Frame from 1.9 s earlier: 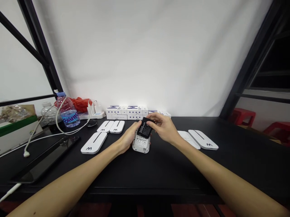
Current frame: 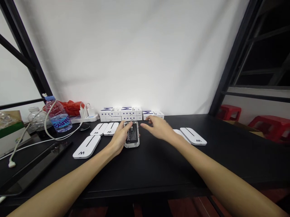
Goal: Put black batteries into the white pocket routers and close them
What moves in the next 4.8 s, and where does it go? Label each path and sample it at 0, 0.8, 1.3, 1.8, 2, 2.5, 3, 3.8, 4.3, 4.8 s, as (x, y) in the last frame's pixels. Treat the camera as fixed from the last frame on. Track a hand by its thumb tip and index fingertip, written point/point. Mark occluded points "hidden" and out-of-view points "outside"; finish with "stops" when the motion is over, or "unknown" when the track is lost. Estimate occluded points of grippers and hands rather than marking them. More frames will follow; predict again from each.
white pocket router: (132, 135) (130, 135) (132, 139) (131, 133) (129, 129) (126, 141) (131, 132) (138, 133) (144, 135) (143, 134)
white router back cover: (181, 134) (152, 130) (137, 130) (131, 131) (129, 128) (124, 142) (130, 133) hidden hidden hidden
white pocket router: (111, 128) (111, 128) (111, 128) (111, 128) (111, 128) (111, 128) (111, 128) (111, 128) (115, 128) (119, 131)
left hand: (134, 122)/(134, 122) (126, 123)/(131, 124) (131, 121)/(134, 123) (126, 121)/(129, 122) (123, 119)/(127, 118) (123, 117)/(119, 127) unknown
right hand: (142, 124)/(146, 122) (154, 133)/(153, 132) (143, 126)/(142, 127) (135, 129)/(139, 132) (132, 129)/(136, 140) (124, 147)/(136, 149) (135, 142)/(134, 137) (138, 134)/(139, 131) (141, 135)/(143, 127) (142, 138)/(140, 129)

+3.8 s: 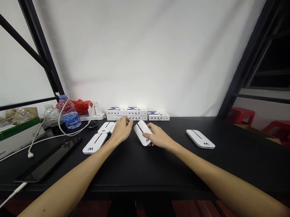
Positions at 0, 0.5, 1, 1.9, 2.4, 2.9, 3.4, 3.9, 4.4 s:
white pocket router: (143, 133) (149, 135) (149, 134) (184, 135) stops
white pocket router: (113, 128) (122, 127) (126, 129) (132, 132) (136, 136) (134, 135) (132, 134) (133, 134) (136, 134)
white router back cover: hidden hidden hidden (134, 131) (137, 136) (143, 139) (150, 144) (159, 142) (168, 140)
left hand: (132, 121)/(131, 122) (129, 132)/(126, 129) (131, 134)/(126, 128) (134, 121)/(138, 122) (141, 123)/(141, 130) (139, 125)/(143, 127) (133, 122)/(137, 123) (133, 121)/(138, 123) (136, 120)/(142, 122)
right hand: (143, 134)/(144, 131) (146, 135)/(148, 128) (147, 138)/(145, 130) (140, 141)/(134, 130) (136, 147)/(132, 140) (138, 148)/(141, 143) (146, 143)/(143, 138) (159, 138)/(158, 138) (143, 133)/(140, 127)

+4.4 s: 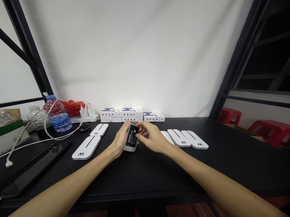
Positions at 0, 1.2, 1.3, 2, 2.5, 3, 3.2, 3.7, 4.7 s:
white pocket router: (131, 137) (129, 135) (128, 134) (136, 144) (137, 142) (127, 133) (127, 133) (130, 136) (131, 133)
black battery: (132, 136) (143, 127) (142, 125) (139, 138) (137, 143) (128, 133) (127, 133) (130, 135) hidden
white router back cover: (167, 136) (167, 136) (167, 136) (167, 136) (167, 136) (166, 144) (147, 137) (145, 138) (131, 132)
left hand: (132, 122)/(137, 124) (127, 121)/(134, 124) (127, 120)/(132, 121) (138, 124)/(146, 132) (141, 129)/(144, 128) (129, 122)/(130, 123) (126, 121)/(128, 122) (129, 124)/(133, 127) (130, 124)/(133, 123)
right hand: (138, 135)/(136, 129) (147, 127)/(147, 125) (146, 125)/(144, 122) (137, 130)/(139, 128) (135, 135)/(140, 128) (149, 134)/(149, 131) (147, 141)/(142, 136) (144, 141)/(144, 136) (135, 130)/(141, 136)

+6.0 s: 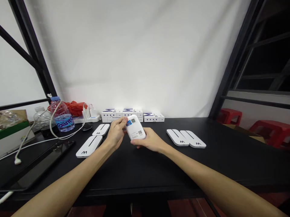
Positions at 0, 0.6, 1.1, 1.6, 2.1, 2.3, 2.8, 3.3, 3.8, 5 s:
white pocket router: (135, 128) (129, 138) (136, 124) (146, 126) (159, 140) (163, 141) (165, 135) stops
white router back cover: (135, 127) (128, 139) (136, 126) hidden hidden hidden hidden hidden hidden hidden
white pocket router: (101, 130) (101, 130) (101, 130) (101, 130) (105, 130) (108, 129) (126, 131) (121, 137) (120, 141) (134, 137)
white router back cover: hidden hidden hidden hidden hidden hidden (129, 130) (129, 137) (129, 142) (136, 138)
left hand: (130, 117)/(130, 123) (123, 118)/(119, 129) (125, 119)/(127, 123) unknown
right hand: (131, 141)/(133, 137) (126, 149)/(130, 146) (139, 127)/(139, 125) (148, 126)/(146, 124) (164, 149)/(160, 144) (165, 148)/(164, 146) (150, 140)/(145, 132) (132, 137)/(129, 135) (131, 140)/(132, 141) (146, 130)/(142, 128)

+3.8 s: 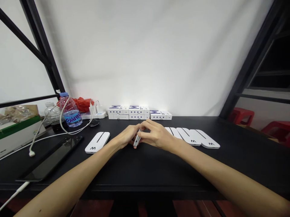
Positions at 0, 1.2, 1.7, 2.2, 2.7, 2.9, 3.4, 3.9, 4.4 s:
white pocket router: (137, 139) (153, 134) (148, 134) (149, 132) (149, 132) (147, 132) (146, 131) (150, 133) (150, 135)
black battery: hidden hidden (139, 133) (139, 133) (142, 134) (144, 133) (176, 120) (145, 127) (143, 135)
white router back cover: (139, 139) (146, 135) (161, 138) (155, 142) stops
left hand: (144, 127)/(143, 134) (148, 132)/(150, 123) (141, 127)/(146, 126) (138, 120)/(147, 126) (141, 120)/(147, 124) (137, 120)/(144, 124) (136, 120)/(145, 127) (140, 120)/(150, 126) (147, 122)/(149, 124)
right hand: (140, 137)/(140, 138) (155, 127)/(151, 125) (159, 128)/(157, 126) (147, 129)/(146, 126) (144, 132)/(145, 126) (143, 137)/(147, 129) (171, 113)/(171, 115) (149, 123)/(150, 121) (144, 129)/(148, 128)

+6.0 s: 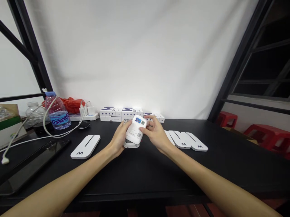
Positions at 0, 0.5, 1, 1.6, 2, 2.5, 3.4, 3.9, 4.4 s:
white pocket router: (131, 139) (135, 137) (135, 139) (134, 143) (134, 141) (131, 142) (143, 127) (147, 134) (150, 139)
white router back cover: (136, 130) (135, 136) (135, 139) (134, 142) (134, 140) (130, 143) (143, 127) hidden hidden
white pocket router: (86, 146) (86, 146) (86, 146) (86, 146) (86, 146) (86, 146) (86, 146) (86, 146) (99, 144)
left hand: (132, 120)/(134, 121) (136, 122)/(138, 123) (140, 126)/(141, 125) (136, 123)/(136, 132) (132, 121)/(132, 135) (129, 121)/(126, 131) (125, 120)/(125, 124) (108, 134)/(103, 130) (108, 137)/(106, 129)
right hand: (141, 128)/(144, 118) (139, 133)/(134, 124) (141, 124)/(142, 130) (137, 128)/(145, 136) (135, 128)/(144, 141) (126, 149)/(142, 152) (144, 121)/(143, 121) (157, 138)/(146, 137) (144, 147)/(144, 142)

